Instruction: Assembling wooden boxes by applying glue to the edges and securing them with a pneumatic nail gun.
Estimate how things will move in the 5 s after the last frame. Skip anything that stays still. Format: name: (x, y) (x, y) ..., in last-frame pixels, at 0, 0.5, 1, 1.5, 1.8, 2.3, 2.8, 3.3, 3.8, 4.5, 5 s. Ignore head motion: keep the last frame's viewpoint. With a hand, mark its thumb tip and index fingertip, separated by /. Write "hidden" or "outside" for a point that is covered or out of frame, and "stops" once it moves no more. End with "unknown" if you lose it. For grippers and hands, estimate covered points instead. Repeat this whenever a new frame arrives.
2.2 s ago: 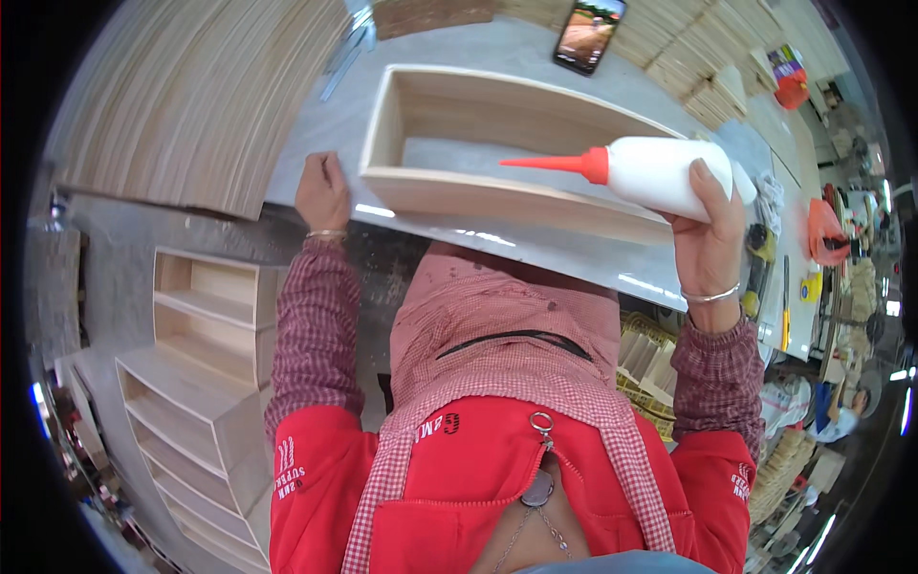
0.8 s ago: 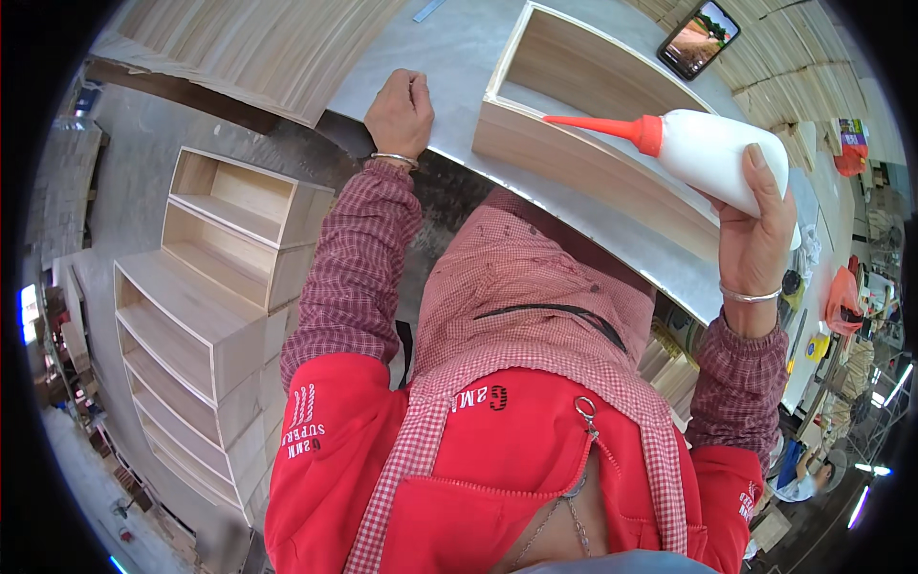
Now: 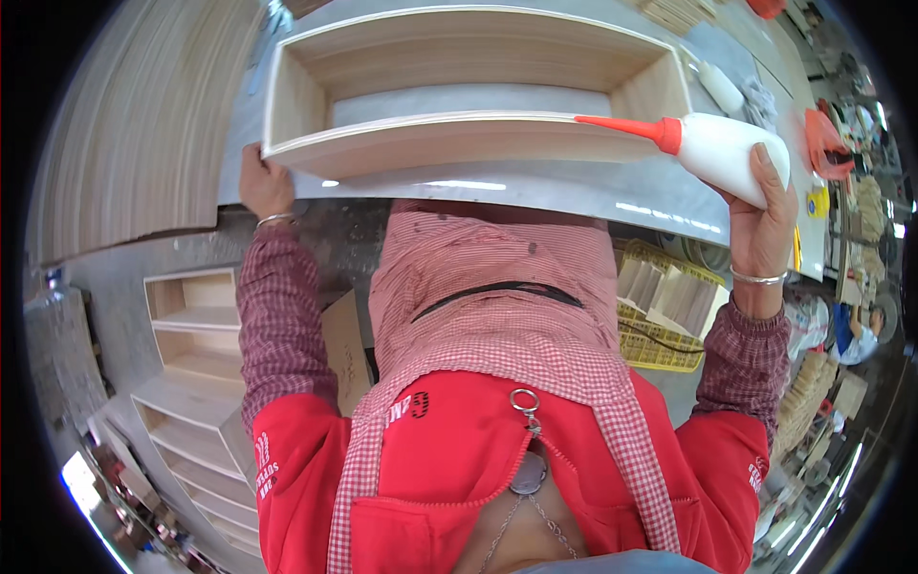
white glue bottle with red nozzle: (721, 154) (765, 202) (759, 205) (752, 164) (716, 123) (717, 115) stops
thin pale wooden panel: hidden (734, 328) (734, 328) (734, 328) (734, 328) (734, 328) (734, 328) (734, 328) (728, 319) (724, 323) (691, 291)
left hand: (272, 148)/(266, 147) (265, 161)/(258, 159) (263, 167)/(257, 165) (265, 175)/(257, 169) (258, 179)/(247, 173) (274, 176)/(261, 166) (263, 176)/(252, 168) (248, 161)/(239, 159) (294, 219)/(291, 211) (546, 248)/(539, 241) (649, 260)/(650, 236)
right hand: (761, 147)/(746, 129) (796, 206)/(783, 192) (788, 207)/(778, 193) (788, 178)/(764, 163) (750, 129)/(733, 124) (680, 178)/(698, 154) (668, 155)/(687, 146) (688, 232)/(677, 232) (688, 319)/(669, 331) (670, 331)/(666, 335) (645, 330)/(630, 328)

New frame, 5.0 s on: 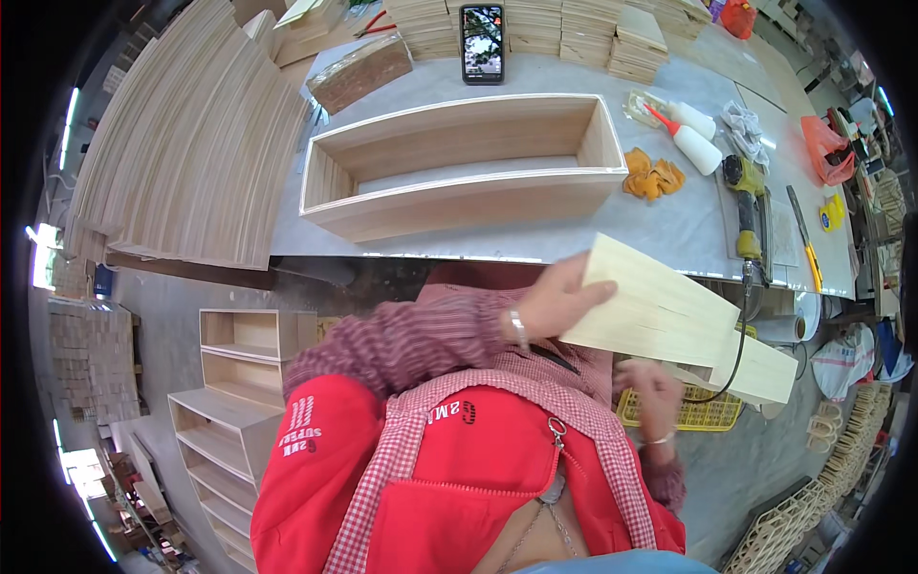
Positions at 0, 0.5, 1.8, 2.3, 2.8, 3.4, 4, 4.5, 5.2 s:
thin pale wooden panel: (657, 306) (522, 233) (475, 139) (451, 147) (451, 149) (458, 145) (479, 144) (483, 146) (495, 149)
left hand: (616, 285)/(621, 266) (326, 220)/(328, 192) (293, 138)/(294, 132) (318, 150)/(314, 158) (301, 202)/(300, 184) (306, 220)/(306, 207) (293, 218)/(295, 205) (291, 217)/(292, 207) (373, 169)/(364, 113)
right hand: (637, 365)/(623, 366) (697, 243)/(704, 218) (611, 129)/(611, 115) (628, 133)/(626, 119) (645, 145)/(639, 136) (642, 183)/(642, 175) (633, 180)/(636, 178) (615, 178)/(635, 178) (652, 185)/(658, 180)

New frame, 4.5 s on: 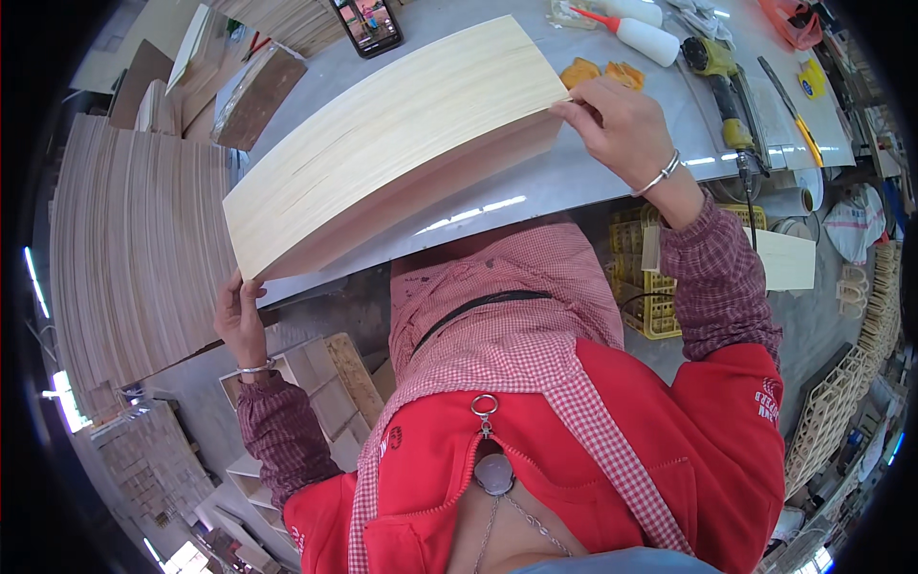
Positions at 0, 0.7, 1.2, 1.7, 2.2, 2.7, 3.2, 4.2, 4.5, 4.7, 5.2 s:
thin pale wooden panel: (390, 132) (409, 124) (449, 89) (443, 94) (446, 96) (444, 100) (397, 119) (370, 125) (373, 121) (374, 119) hidden
yellow pneumatic nail gun: (721, 86) (721, 86) (721, 86) (721, 86) (721, 86) (721, 86) (721, 86) (709, 11) outside outside outside
left hand: (246, 282)/(244, 270) (285, 217)/(250, 164) (495, 159)/(478, 39) (495, 154)/(491, 35) (496, 148)/(491, 33) (505, 142)/(486, 39) (512, 132)/(486, 35) (526, 129)/(488, 37) unknown
right hand: (557, 109)/(582, 101) (607, 92)/(612, 84) (569, 83)/(564, 68) (530, 64)/(521, 39) (541, 66)/(529, 46) (568, 126)/(566, 95) (583, 122)/(577, 95) (730, 57)/(730, 48) (601, 1)/outside (605, 12)/(617, 3) (623, 6)/outside

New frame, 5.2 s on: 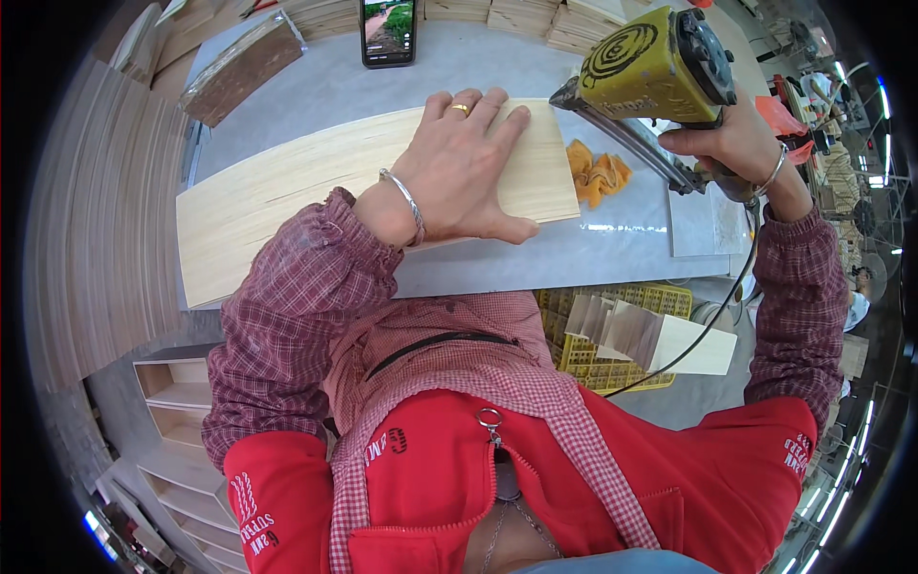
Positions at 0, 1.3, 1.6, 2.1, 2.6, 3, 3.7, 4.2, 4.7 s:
thin pale wooden panel: hidden hidden (373, 158) (374, 153) (371, 150) (348, 160) (353, 181) (366, 173) (375, 185)
yellow pneumatic nail gun: (667, 86) (678, 125) (683, 134) (701, 217) (699, 222) (696, 223) (693, 216) (682, 231) (646, 244)
right hand: (665, 138)/(668, 116) (682, 183)/(678, 143) (688, 177)/(683, 124) (692, 276)/(699, 242) (693, 278)/(700, 244) (696, 288)/(696, 244) (693, 282)/(691, 249) (678, 293)/(674, 263) (646, 318)/(654, 256)

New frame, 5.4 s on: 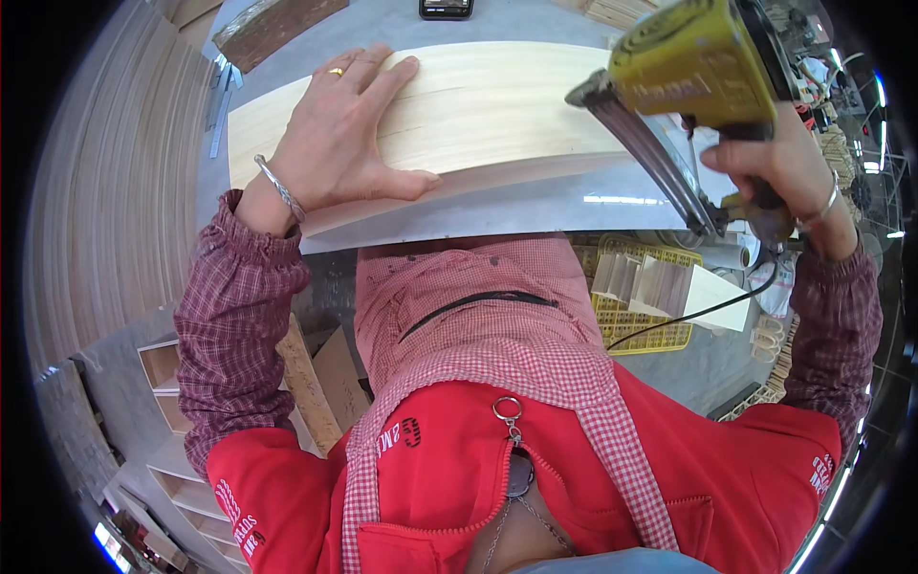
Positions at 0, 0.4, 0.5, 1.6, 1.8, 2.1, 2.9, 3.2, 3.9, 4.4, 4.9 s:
thin pale wooden panel: (438, 110) (443, 124) (443, 123) (422, 127) (421, 126) (422, 127) (418, 126) (418, 120) (423, 109) stops
yellow pneumatic nail gun: (696, 79) (637, 15) (630, 9) outside outside outside outside (575, 41) (726, 81) (717, 110) (730, 126)
left hand: (417, 170)/(407, 62) (412, 180)/(411, 62) (414, 180)/(411, 62) (318, 210)/(304, 91) (325, 213)/(311, 91) (336, 211)/(318, 87) (339, 207)/(315, 88) (342, 196)/(321, 82) (605, 256)/(608, 217) (571, 228)/(571, 208) (208, 137)/(206, 136)
right hand: (709, 156)/(707, 136) (655, 59)/(661, 55) (647, 55)/(652, 50) (635, 47)/(642, 43) (610, 35)/(628, 32) (552, 20)/(574, 11) (557, 57)/(563, 45) (605, 136)/(600, 102) (714, 104)/(671, 89) (704, 115)/(681, 103) (738, 129)/(703, 104)

